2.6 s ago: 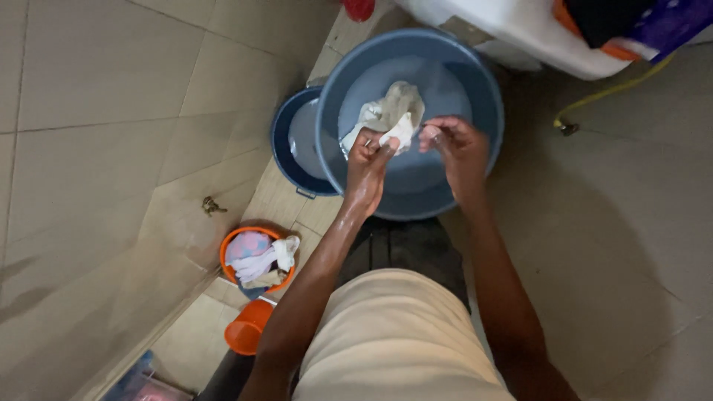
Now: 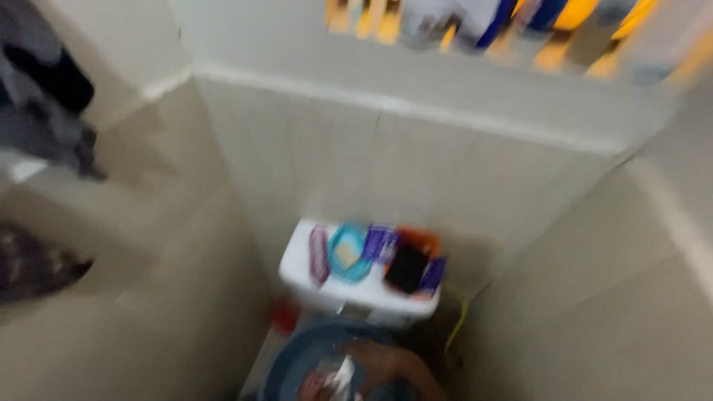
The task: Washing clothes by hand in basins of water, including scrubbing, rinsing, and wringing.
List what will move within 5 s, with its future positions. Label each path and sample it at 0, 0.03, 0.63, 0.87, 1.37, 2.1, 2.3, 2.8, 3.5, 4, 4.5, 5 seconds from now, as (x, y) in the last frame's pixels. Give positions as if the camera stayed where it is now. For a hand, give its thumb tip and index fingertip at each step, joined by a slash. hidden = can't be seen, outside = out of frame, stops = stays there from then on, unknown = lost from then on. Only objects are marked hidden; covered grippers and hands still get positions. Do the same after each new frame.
white wet garment: (340, 376) (344, 386) (361, 344) (379, 320) (353, 339) (330, 384) (336, 381) (336, 386) (319, 388) outside (319, 398) outside
left hand: (328, 393)/(324, 375) (328, 393)/(324, 375) (321, 391)/(314, 367) (295, 349)/(282, 344) (297, 345)/(312, 321) outside outside outside (320, 395)/(304, 387) outside outside (312, 390)/(328, 389)
right hand: (372, 364)/(356, 341) (374, 372)/(359, 353) (374, 295)/(383, 297) (470, 267)/(469, 269) (446, 325)/(443, 334) outside outside outside (363, 393)/(370, 400) outside outside outside

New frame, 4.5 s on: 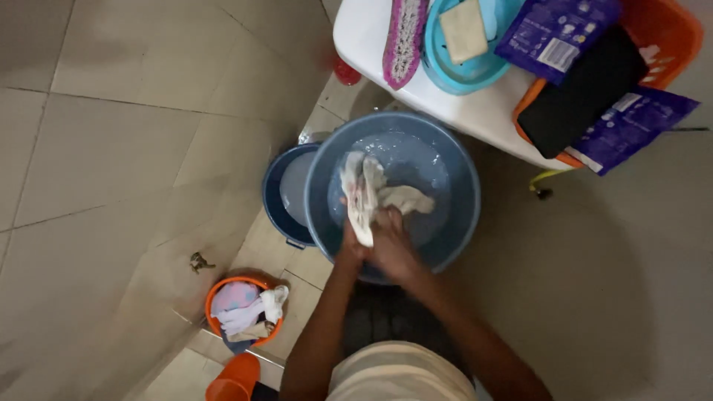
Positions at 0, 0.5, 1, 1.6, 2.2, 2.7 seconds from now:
white wet garment: (370, 197) (373, 204) (386, 207) (373, 249) (379, 225) (392, 234)
left hand: (345, 203)/(377, 202) (364, 189)/(381, 186) (401, 244)/(370, 218) (334, 210)/(372, 178) (389, 185)/(389, 178) (379, 197)/(376, 197)
right hand: (368, 241)/(368, 227) (460, 232)/(441, 226) (379, 220)/(375, 228) (386, 236)/(365, 240) (364, 249)/(374, 223) (372, 270)/(399, 230)

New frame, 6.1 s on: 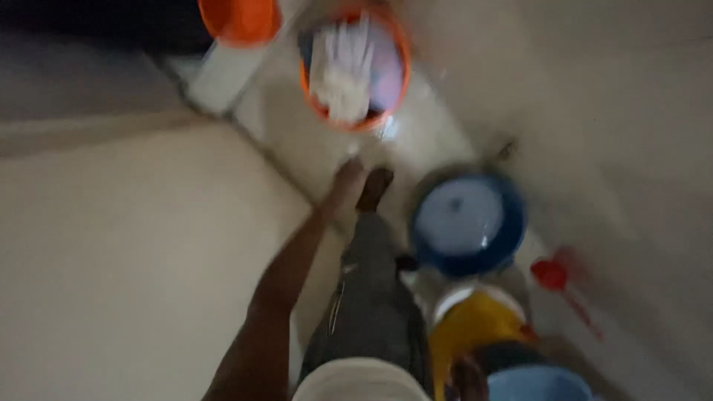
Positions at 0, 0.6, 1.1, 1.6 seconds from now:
left hand: (346, 152)/(348, 146) (538, 345)/(528, 333) (533, 334)/(526, 339) (533, 291)/(530, 291)

